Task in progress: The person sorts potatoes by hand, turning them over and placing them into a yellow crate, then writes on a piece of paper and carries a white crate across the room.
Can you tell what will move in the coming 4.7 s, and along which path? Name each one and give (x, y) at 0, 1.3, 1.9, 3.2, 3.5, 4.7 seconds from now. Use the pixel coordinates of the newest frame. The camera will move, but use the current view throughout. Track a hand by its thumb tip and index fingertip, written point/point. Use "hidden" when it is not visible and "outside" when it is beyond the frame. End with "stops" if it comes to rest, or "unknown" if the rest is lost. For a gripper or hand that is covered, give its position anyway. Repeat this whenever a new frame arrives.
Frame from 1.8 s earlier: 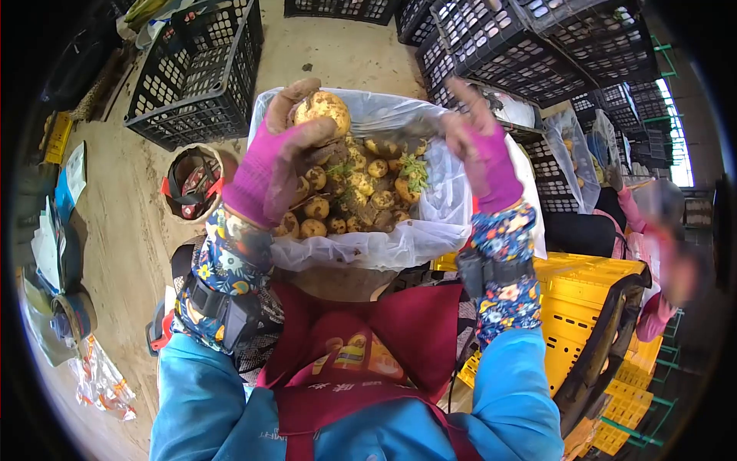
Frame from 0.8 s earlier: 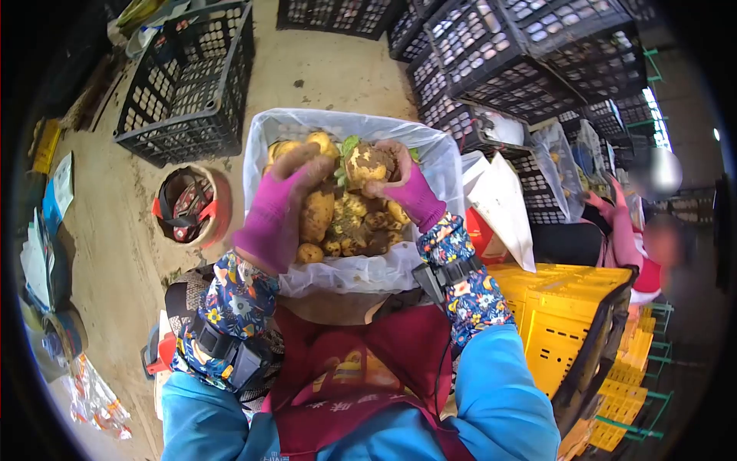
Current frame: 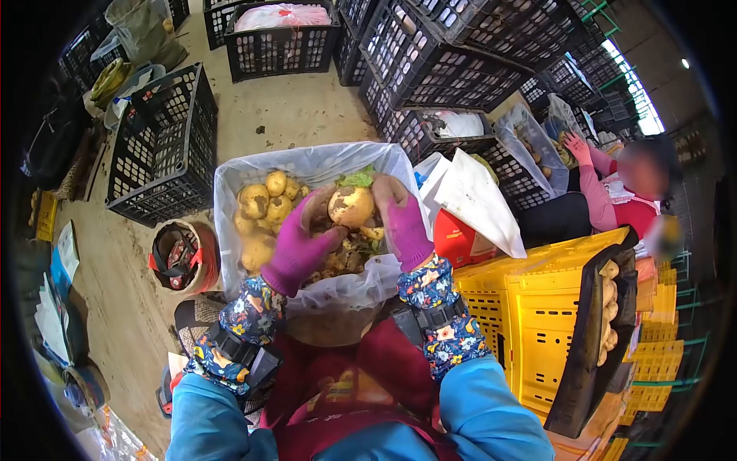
large oval muddy potato: hidden (319, 260) (322, 273) (299, 242) (309, 231) (504, 304)
mud-patched yellow potato: (351, 206) (341, 211) (346, 224) (600, 246) hidden hidden
left hand: (345, 236)/(333, 193) (313, 206)/(349, 214) (316, 208)/(358, 231) (294, 209)/(307, 200) (291, 207)/(305, 193) (294, 195)/(310, 195)
right hand: (362, 189)/(364, 178) (344, 212)/(352, 176) (379, 183)/(364, 184) (588, 219)/(584, 192) (479, 198)/(472, 176) (487, 335)/(519, 266)

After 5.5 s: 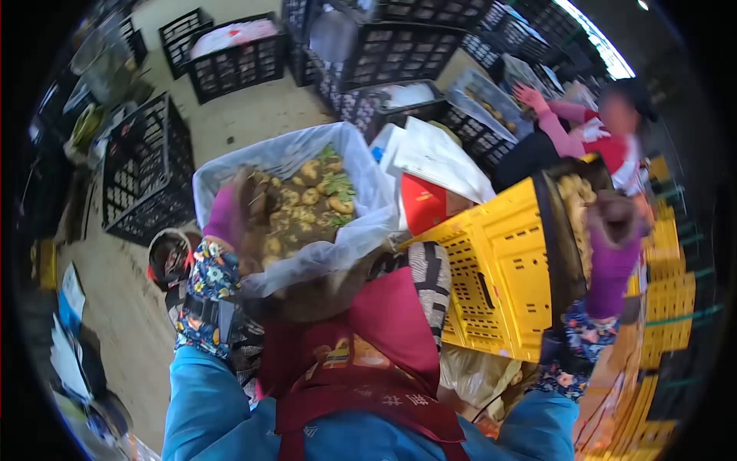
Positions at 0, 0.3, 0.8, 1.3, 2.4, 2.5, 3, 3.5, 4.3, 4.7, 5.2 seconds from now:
oblong yellow potato: hidden (302, 167) (305, 166) (282, 173) (289, 178) (294, 177) (290, 176) (279, 167) (293, 168) (615, 201) hidden
left hand: (243, 177)/(255, 173) (203, 167)/(220, 160) (211, 154)/(230, 158) (264, 165)/(295, 172) (296, 202)/(291, 156) (295, 202)/(293, 157) (302, 201)/(287, 157) (285, 184)/(283, 159) (273, 173)/(294, 181) (280, 174)/(298, 182) (265, 199)/(270, 198)
right hand: (592, 214)/(602, 209) (305, 195)/(317, 174) (303, 173)/(315, 158) (282, 192)/(283, 151) (299, 170)/(308, 143) (306, 164)/(311, 142) (311, 146)/(312, 145) (318, 154)/(324, 137) (285, 183)/(291, 150) (594, 175)/(594, 145) (271, 179)/(264, 181)

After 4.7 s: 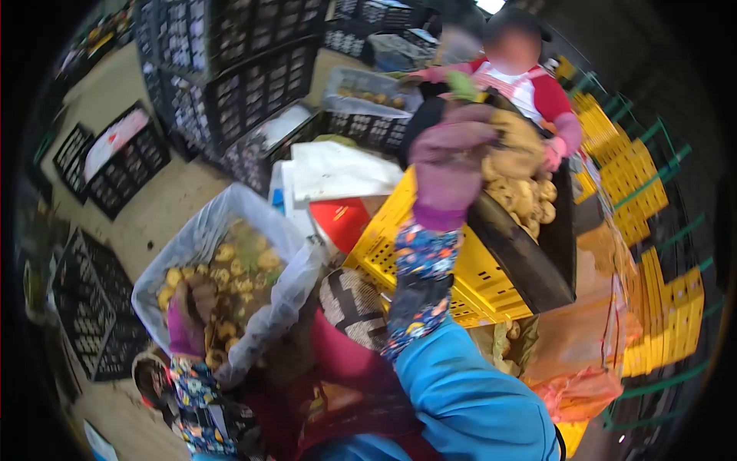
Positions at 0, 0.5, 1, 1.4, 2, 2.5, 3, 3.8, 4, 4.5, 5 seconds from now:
round mud-spotted potato: hidden (210, 234) (239, 226) (218, 235) (190, 282) (193, 286) (193, 271) (184, 277) (181, 274) (184, 290) (199, 282)
left hand: (183, 280)/(201, 278) (194, 296)/(199, 291) (169, 295)/(182, 287) (163, 293)/(173, 287) (204, 298)/(188, 276) (165, 279)/(197, 272) (193, 282)/(175, 257) (189, 285)/(174, 260) (177, 286)/(168, 260) (179, 293)/(176, 273) (174, 279)/(179, 265)
right hand: (476, 125)/(460, 92) (183, 282)/(182, 284) (236, 239)/(249, 221) (215, 243)/(224, 225) (187, 295)/(181, 267) (203, 256)/(202, 251) (206, 245)/(207, 241) (201, 293)/(184, 240) (199, 296)/(186, 243) (197, 311)/(177, 266) (197, 279)/(196, 257)

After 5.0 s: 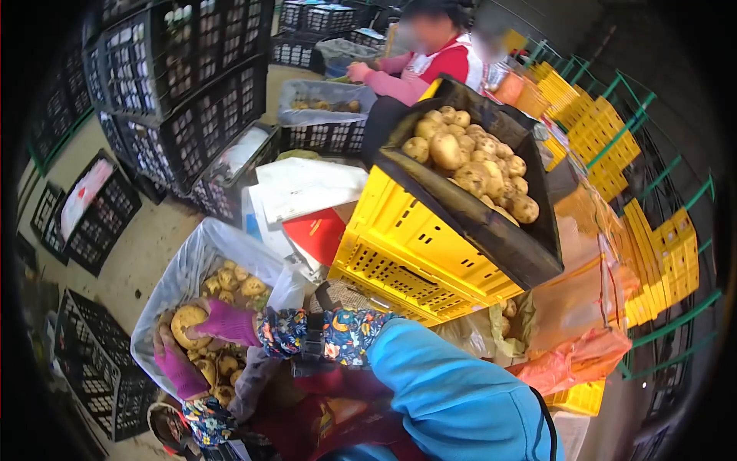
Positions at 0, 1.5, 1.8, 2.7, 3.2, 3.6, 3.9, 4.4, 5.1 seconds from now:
plump yellow potato: hidden (188, 313) (175, 329) (178, 323) (185, 327) (184, 322) (468, 136) hidden hidden
left hand: (167, 328)/(169, 312) (163, 330)/(170, 324) (156, 336)/(178, 321) (159, 336)/(156, 312) (172, 332)/(155, 316) (165, 341)/(157, 323) (170, 340)/(174, 325) (141, 340)/(157, 328) (131, 338)/(147, 330)
right hand: (188, 323)/(183, 301) (205, 319)/(173, 301) (185, 300)/(181, 284) (182, 317)/(172, 296) (202, 350)/(168, 303) (197, 339)/(178, 288) (477, 146)/(431, 105) (230, 289)/(215, 282) (224, 308)/(227, 290)

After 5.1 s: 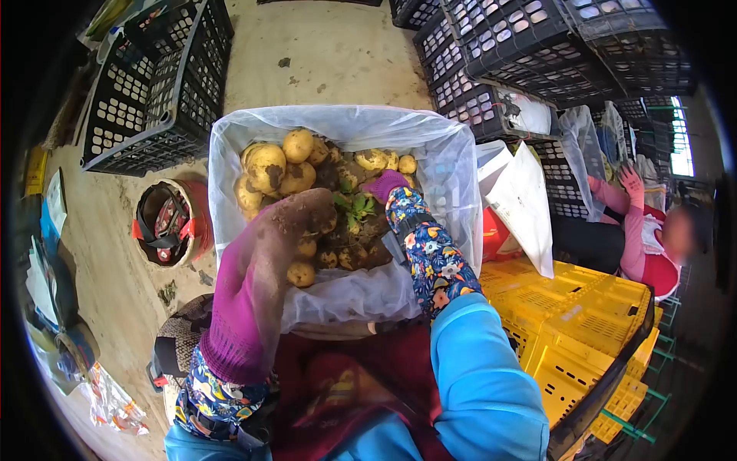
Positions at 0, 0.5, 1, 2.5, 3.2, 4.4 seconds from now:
round yellow potato: hidden (377, 239) (599, 400) hidden hidden hidden
small yellow potato: hidden (418, 246) (568, 429) hidden hidden hidden
oval yellow potato: hidden hidden hidden (465, 352) (397, 201) (399, 294)
left hand: (287, 217)/(318, 203) (368, 259)/(357, 217) (345, 245)/(371, 239) (287, 228)/(297, 208) (294, 232)/(306, 202) (376, 308)/(393, 249)
right hand: (361, 191)/(379, 178) (385, 272)/(387, 188) (600, 421)/(615, 375) (591, 386)/(587, 378) (392, 203)/(394, 173) (364, 309)/(425, 237)

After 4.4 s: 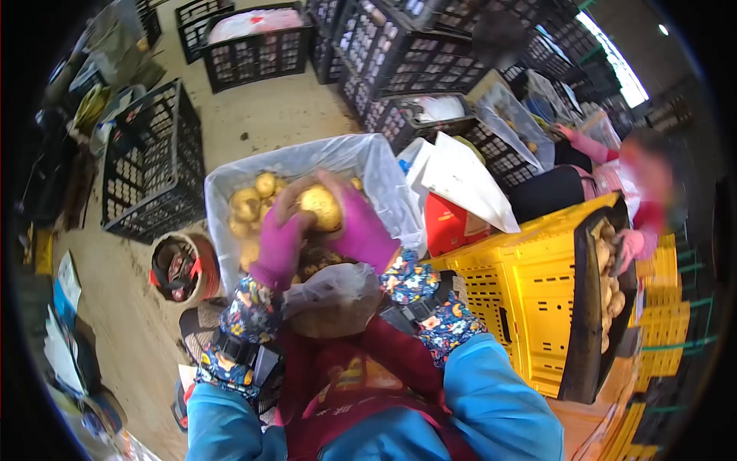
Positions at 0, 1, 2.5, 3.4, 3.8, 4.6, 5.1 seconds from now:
oval yellow potato: (319, 207) (616, 357) hidden hidden hidden hidden hidden
large speckled potato: hidden hidden (297, 216) (308, 210) (302, 208) (307, 206) (591, 306)
left hand: (305, 215)/(310, 187) (303, 219)/(302, 208) (234, 187)/(243, 183) (313, 226)/(322, 206) (299, 217)/(311, 194) (304, 217)/(316, 184) (332, 231)/(332, 195)
right hand: (310, 237)/(322, 172) (607, 360)/(608, 352) (296, 229)/(291, 208) (328, 213)/(335, 165) (356, 215)/(380, 166) (361, 187)/(379, 150) (588, 322)/(596, 271)

